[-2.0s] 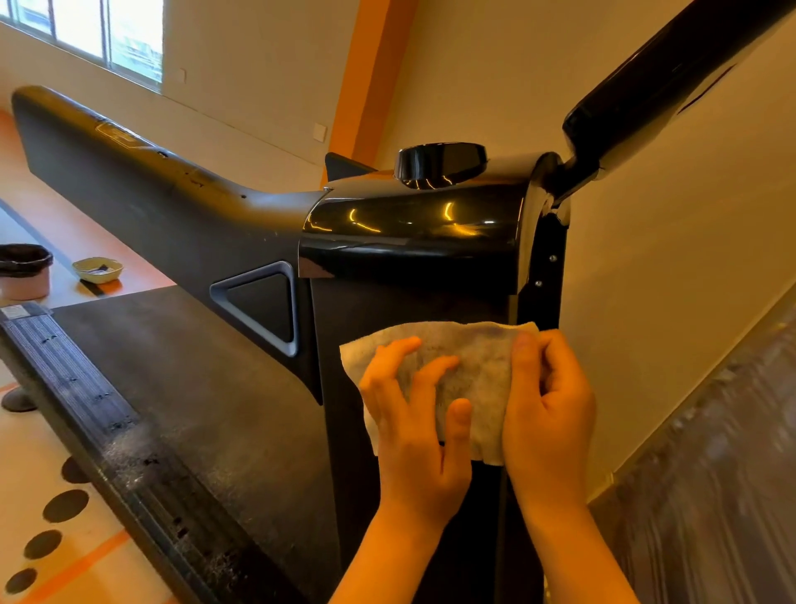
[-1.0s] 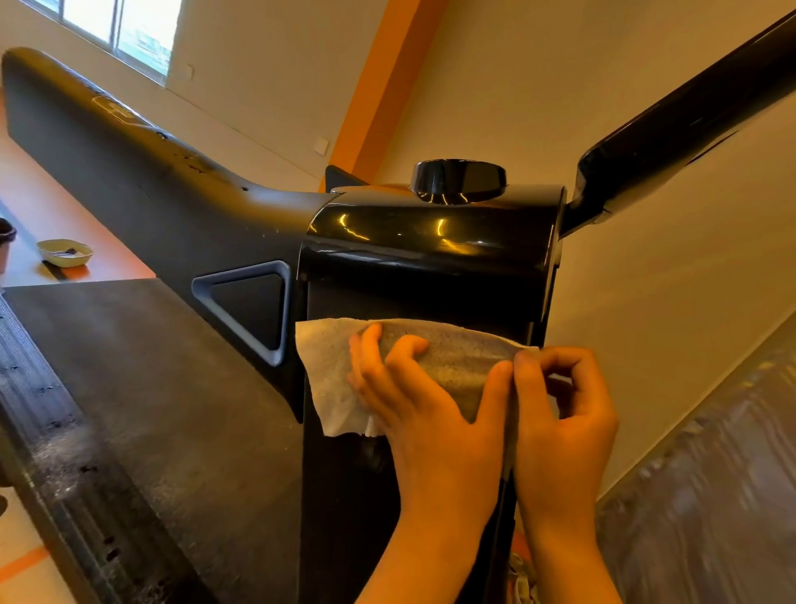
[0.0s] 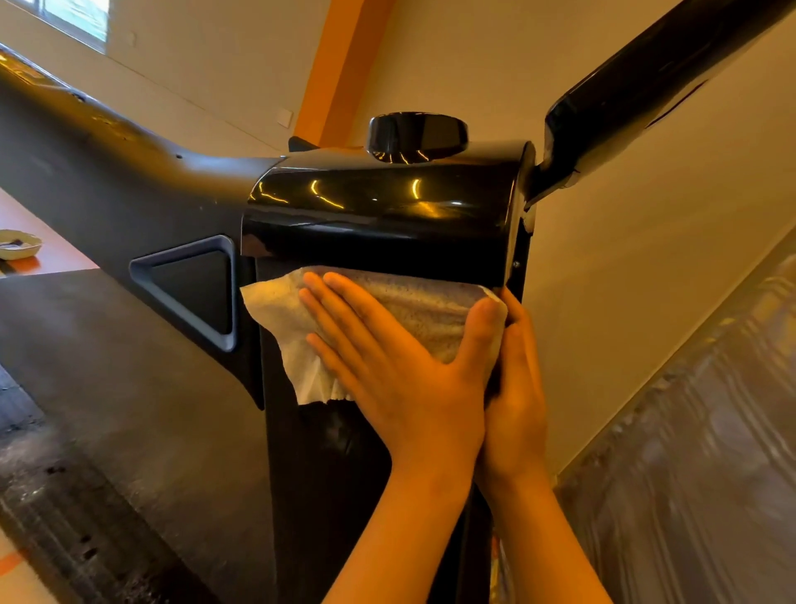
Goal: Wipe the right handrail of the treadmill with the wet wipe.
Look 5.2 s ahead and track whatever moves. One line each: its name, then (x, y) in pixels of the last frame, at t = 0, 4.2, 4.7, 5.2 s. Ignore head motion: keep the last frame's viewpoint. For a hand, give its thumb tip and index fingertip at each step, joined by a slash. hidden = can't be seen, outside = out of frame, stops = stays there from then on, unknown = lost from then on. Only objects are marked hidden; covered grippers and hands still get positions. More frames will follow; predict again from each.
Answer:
white wet wipe: (373, 339) hidden hidden (382, 421)

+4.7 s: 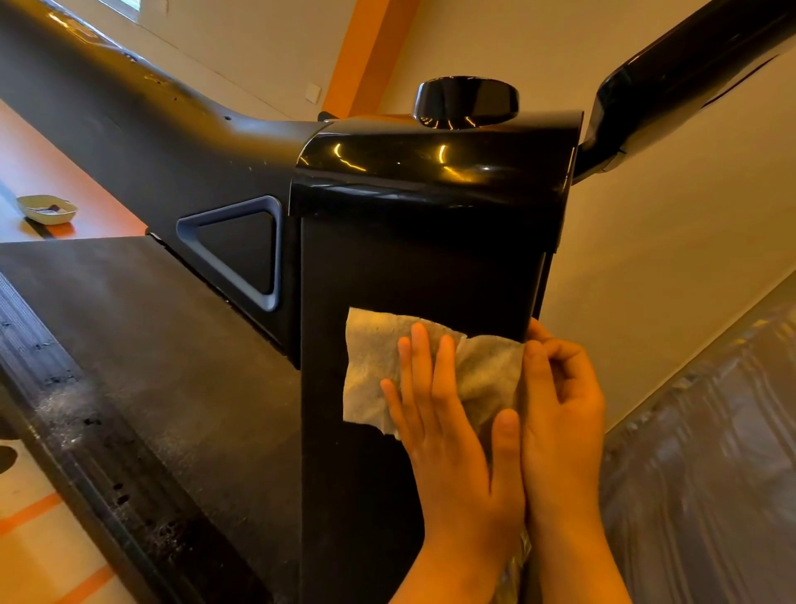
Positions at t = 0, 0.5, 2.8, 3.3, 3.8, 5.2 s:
white wet wipe: hidden (418, 383) hidden hidden (374, 386) (388, 409)

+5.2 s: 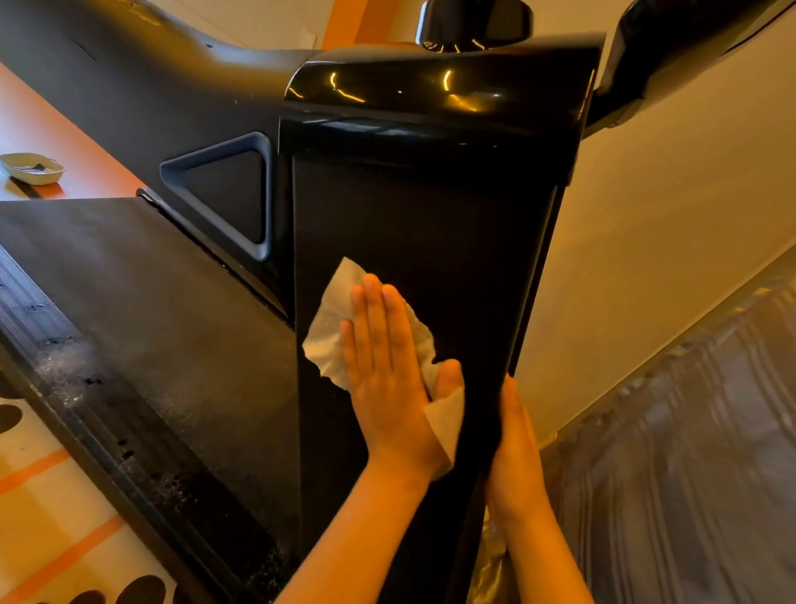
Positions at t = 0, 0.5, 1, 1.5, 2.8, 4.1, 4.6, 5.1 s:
white wet wipe: (386, 359) (319, 370) (390, 404) (367, 386) (320, 339) (431, 445) (382, 418) (345, 397)
left hand: (443, 343)/(379, 287) (317, 322)/(256, 300) (443, 392)/(384, 334) (401, 362)/(358, 311) (360, 304)/(297, 267) (476, 419)/(400, 378) unknown
right hand: (501, 365)/(478, 357) (504, 380)/(492, 357) (506, 383)/(477, 360) (508, 380)/(480, 363) (501, 394)/(500, 368) (496, 415)/(495, 377) unknown

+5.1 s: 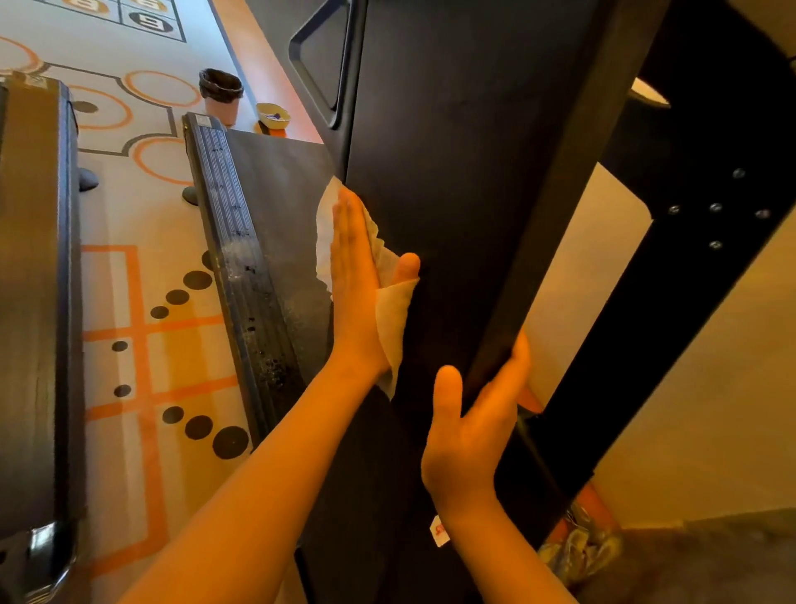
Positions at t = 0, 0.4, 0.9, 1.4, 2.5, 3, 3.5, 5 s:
white wet wipe: (367, 284) (371, 289) (368, 291) (363, 276) (405, 325) (357, 310) (369, 363) (347, 357)
left hand: (421, 247)/(368, 237) (445, 277)/(363, 220) (439, 294)/(359, 221) (377, 218)/(335, 197) (439, 283)/(399, 227) (359, 255)/(338, 224) (385, 325)/(350, 286) (354, 322)/(322, 291)
right hand: (458, 352)/(511, 309) (420, 345)/(508, 315) (417, 344)/(501, 324) (447, 360)/(495, 325) (487, 376)/(505, 344) (492, 381)/(510, 348) (480, 385)/(505, 350) (474, 390)/(481, 362)

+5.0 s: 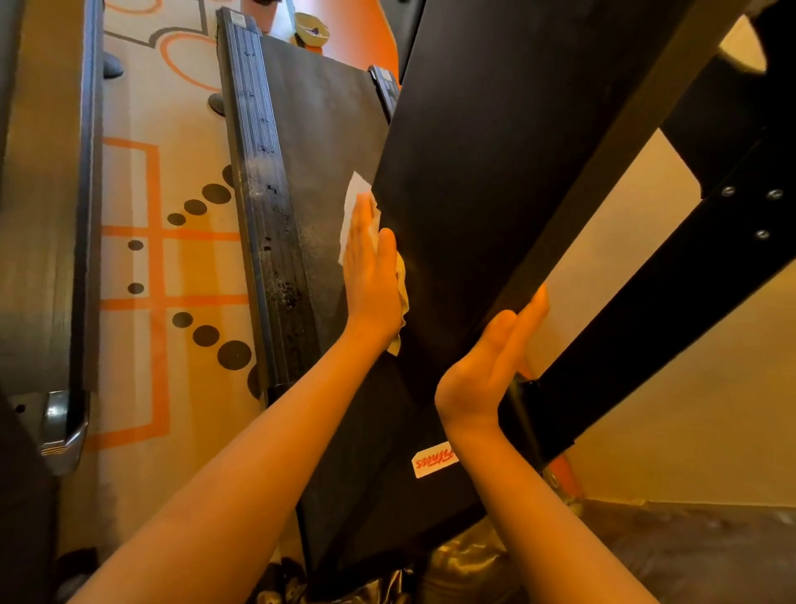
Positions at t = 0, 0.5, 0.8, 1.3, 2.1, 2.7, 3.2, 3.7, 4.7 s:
white wet wipe: (374, 264) (389, 375) (373, 353) (353, 294) (381, 390) (350, 331) (360, 397) (348, 396) (351, 412)
left hand: (389, 225)/(356, 194) (414, 346)/(379, 299) (389, 321)/(358, 284) (345, 246)/(352, 238) (398, 376)/(371, 330) (345, 284)/(343, 275) (372, 360)/(349, 330) (361, 369)/(338, 331) (366, 401)/(350, 360)
right hand: (506, 303)/(511, 287) (441, 342)/(495, 297) (436, 339)/(477, 308) (444, 349)/(471, 318) (448, 356)/(449, 340) (443, 384)/(462, 362) (447, 385)/(450, 370) (383, 411)/(436, 377) (392, 427)/(437, 390)

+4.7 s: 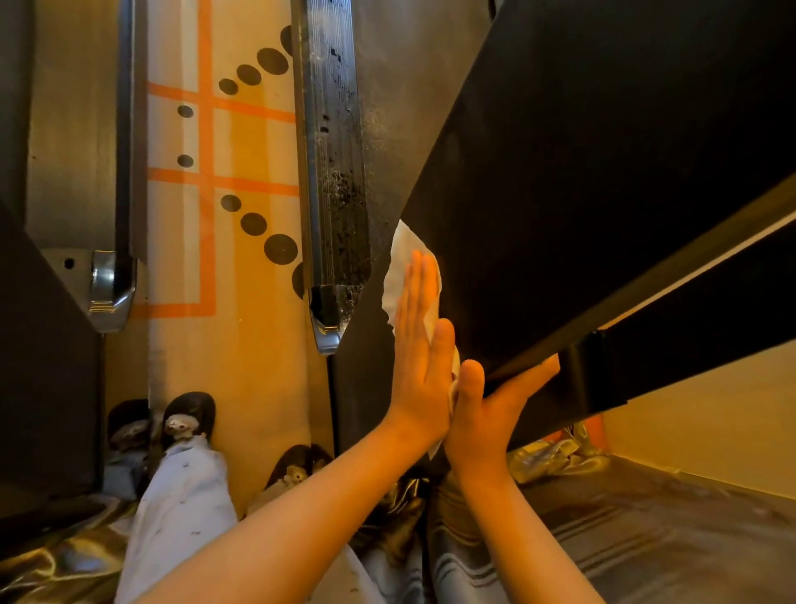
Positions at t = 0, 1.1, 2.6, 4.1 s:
white wet wipe: (420, 324) (403, 311) (378, 305) (387, 298)
left hand: (447, 312)/(425, 259) (428, 279)/(402, 240) (399, 264)/(369, 241) (385, 261)/(378, 253)
right hand: (481, 352)/(540, 316) (451, 344)/(526, 325) (433, 373)/(499, 361) (432, 372)/(501, 363)

